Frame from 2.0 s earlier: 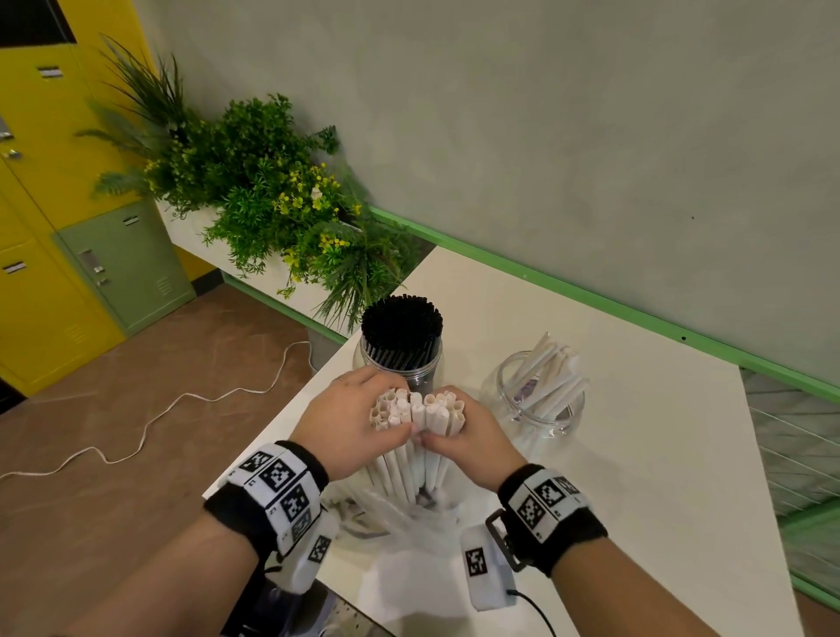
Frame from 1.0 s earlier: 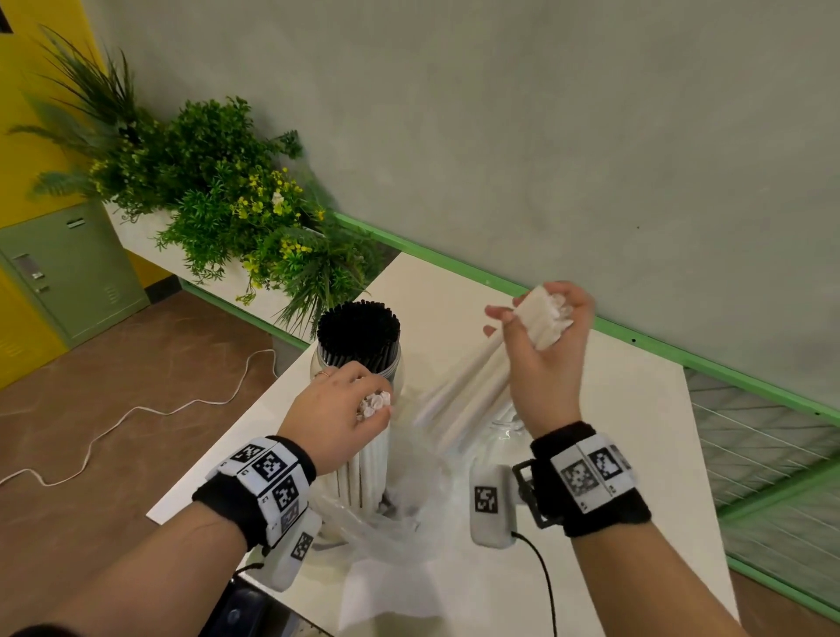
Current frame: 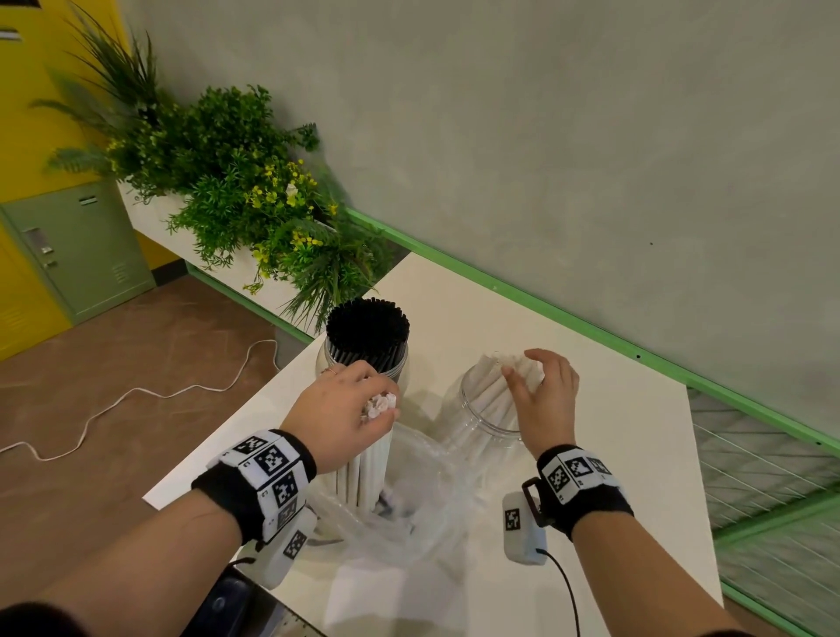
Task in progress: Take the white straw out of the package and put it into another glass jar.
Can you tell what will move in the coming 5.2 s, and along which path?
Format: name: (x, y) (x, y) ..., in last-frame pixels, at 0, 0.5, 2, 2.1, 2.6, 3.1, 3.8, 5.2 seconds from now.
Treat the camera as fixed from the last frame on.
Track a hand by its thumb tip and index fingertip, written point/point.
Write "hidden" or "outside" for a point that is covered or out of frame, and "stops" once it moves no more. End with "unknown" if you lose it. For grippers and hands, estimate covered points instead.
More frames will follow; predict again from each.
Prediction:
bundle of white wrapped straws: (365, 460) (366, 456) (360, 456) (361, 456) (358, 459) (356, 456) (346, 449) (353, 473)
handful of white wrapped straws: hidden hidden (530, 367) (551, 346) (520, 377) (476, 412) hidden hidden
left hand: (395, 411)/(394, 402) (399, 413)/(396, 393) (386, 403)/(393, 397) (388, 403)/(394, 398) (381, 404)/(388, 401) (383, 405)/(389, 398) (364, 438)/(347, 393) (386, 414)/(388, 410)
right hand: (508, 369)/(525, 355) (556, 377)/(543, 355) (548, 314)/(579, 288) (577, 297)/(611, 276) (529, 329)/(566, 313) (487, 376)/(482, 351) (340, 453)/(349, 393) (510, 353)/(529, 334)

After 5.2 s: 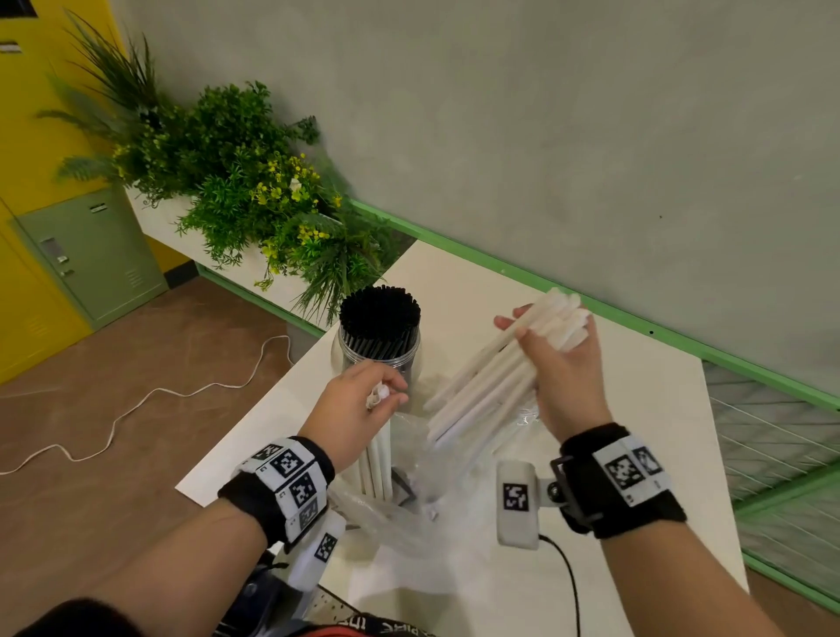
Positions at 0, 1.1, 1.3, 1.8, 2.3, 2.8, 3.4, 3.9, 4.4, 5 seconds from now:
bundle of white wrapped straws: (374, 453) (374, 448) (374, 447) (371, 446) (371, 442) (370, 443) (368, 444) (370, 444) (367, 441) (363, 432)
left hand: (403, 396)/(405, 392) (395, 394)/(397, 390) (393, 392)/(395, 388) (389, 392)/(392, 389) (388, 390)/(391, 388) (385, 390)/(387, 388) (384, 392)/(387, 389) (385, 392)/(389, 388) (386, 391)/(382, 377) (369, 426)/(360, 352)
right hand: (522, 330)/(540, 310) (514, 341)/(513, 311) (521, 337)/(530, 291) (537, 364)/(554, 326) (494, 351)/(510, 325) (503, 349)/(510, 312) (501, 316)/(503, 308) (492, 355)/(502, 345) (509, 323)/(508, 321) (378, 431)/(393, 365)

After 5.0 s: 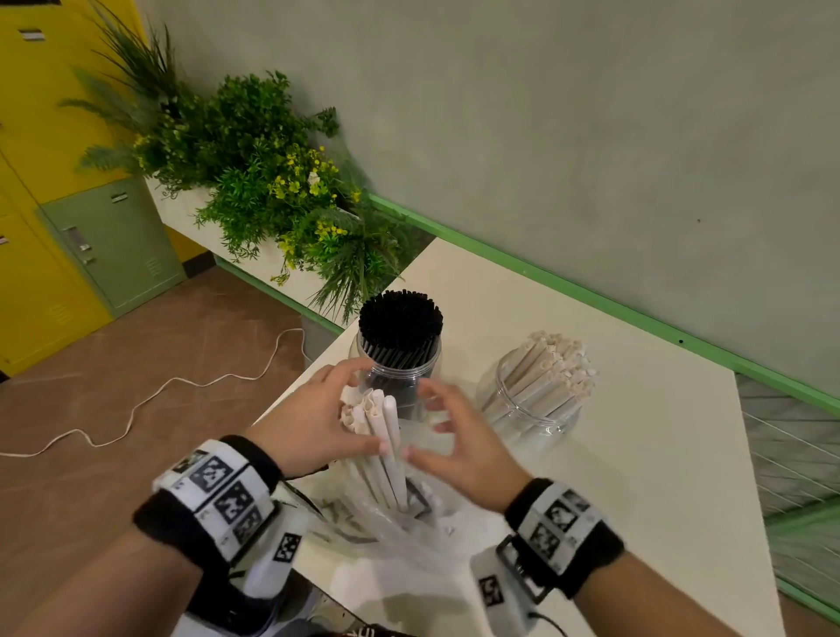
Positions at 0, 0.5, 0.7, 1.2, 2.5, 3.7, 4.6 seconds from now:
bundle of white wrapped straws: (381, 447) (396, 432) (421, 437) (459, 414) (599, 333) (550, 374) (545, 385)
clear plastic straw package: (407, 510) (407, 510) (407, 510) (400, 489) (447, 482) stops
left hand: (388, 444)/(380, 363) (380, 440)/(388, 380) (370, 438)/(382, 408) (377, 442)/(397, 423) (484, 414)/(511, 384) (504, 389)/(508, 360) (555, 374)/(534, 323)
right hand: (398, 450)/(414, 378) (369, 445)/(383, 400) (392, 432)/(414, 402) (444, 386)/(464, 362) (601, 287)/(647, 277) (571, 390)/(620, 346) (534, 397)/(594, 354)

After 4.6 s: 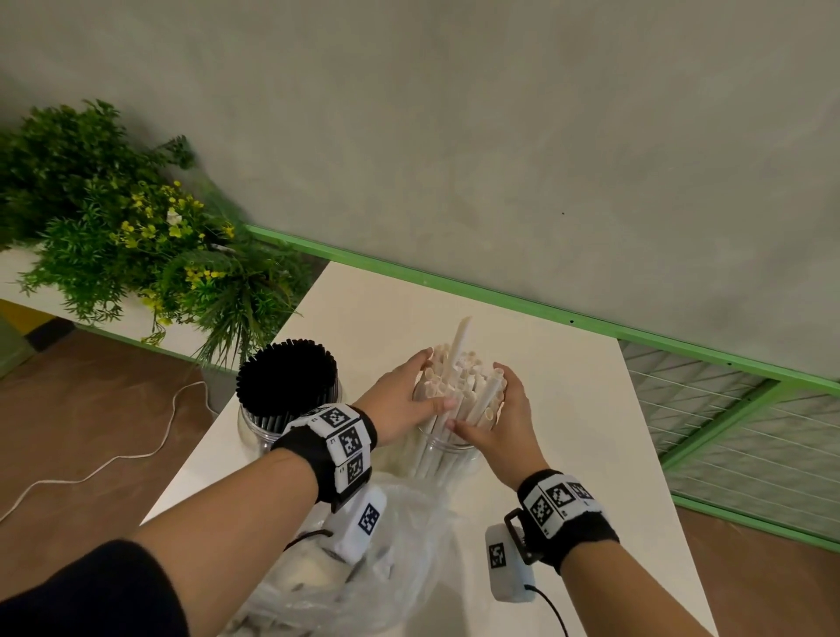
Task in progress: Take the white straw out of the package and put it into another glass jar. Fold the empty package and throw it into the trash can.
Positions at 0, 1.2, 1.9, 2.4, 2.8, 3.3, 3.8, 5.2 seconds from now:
bundle of white wrapped straws: (453, 410) (456, 402) (446, 434) (446, 434) (446, 434) (446, 434) (446, 434) hidden
clear plastic straw package: (367, 553) (367, 553) (367, 553) (367, 553) (339, 581) (356, 574) (366, 567) (408, 454)
left hand: (458, 399)/(432, 346) (455, 395)/(442, 342) (404, 423)/(400, 370) (233, 495)/(238, 486) (253, 550)/(250, 570) (268, 560)/(259, 578) (231, 554)/(238, 565) (281, 417)/(293, 414)
right hand: (445, 424)/(494, 365) (440, 409)/(487, 346) (416, 400)/(423, 362) (454, 429)/(453, 434) (446, 507)/(439, 513) (430, 566)/(442, 541) (500, 525)/(455, 510) (542, 379)/(552, 398)

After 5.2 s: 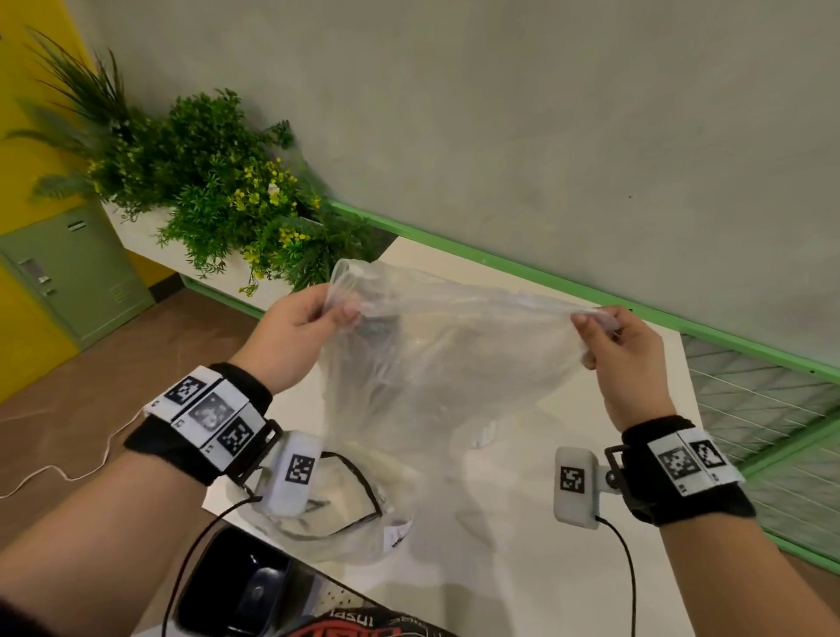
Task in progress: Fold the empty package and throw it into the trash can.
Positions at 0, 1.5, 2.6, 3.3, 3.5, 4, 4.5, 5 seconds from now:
clear plastic straw package: (453, 355) (396, 329) (401, 366) (404, 340) (408, 337) (419, 389) (413, 406) (425, 370)
left hand: (362, 297)/(368, 306) (388, 422)/(383, 420) (292, 384)/(268, 340) (304, 386)/(315, 347) (291, 370)/(289, 362) (325, 336)/(357, 310) (400, 389)/(420, 370) (438, 476)/(399, 360)
right hand: (576, 311)/(584, 326) (503, 382)/(499, 396) (476, 403)/(471, 367) (487, 397)/(487, 351) (497, 376)/(514, 381) (454, 389)/(448, 376) (388, 461)/(422, 357) (410, 382)/(406, 364)

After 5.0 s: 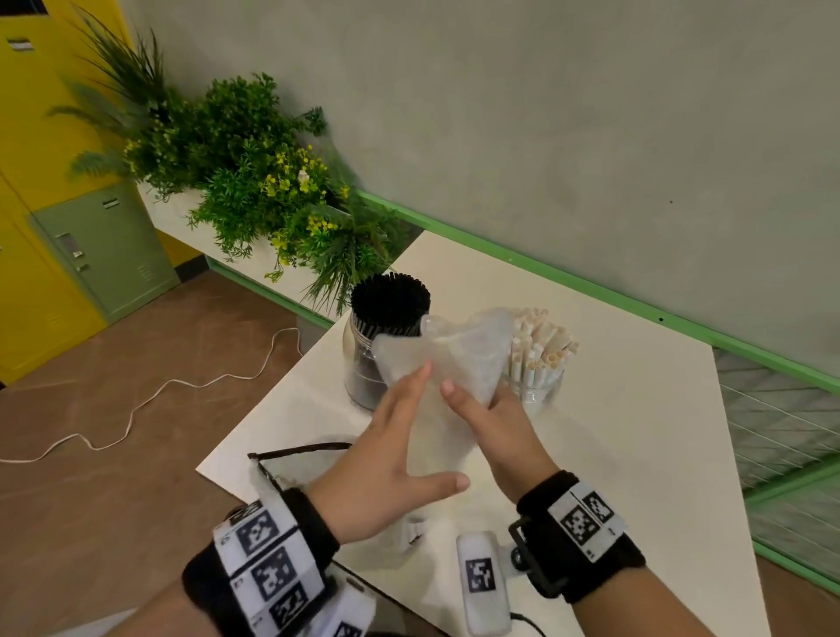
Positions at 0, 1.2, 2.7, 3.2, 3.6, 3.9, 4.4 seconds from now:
clear plastic straw package: (449, 368) (294, 470) (254, 566) (254, 566) (254, 566) (254, 566) hidden
translucent bag with black zip edge: (322, 483) (322, 483) hidden (391, 449) (399, 433) (418, 425) (399, 481)
left hand: (472, 481)/(436, 360) (225, 442)/(238, 419) unknown
right hand: (444, 383)/(439, 363) (247, 474)/(265, 413) unknown

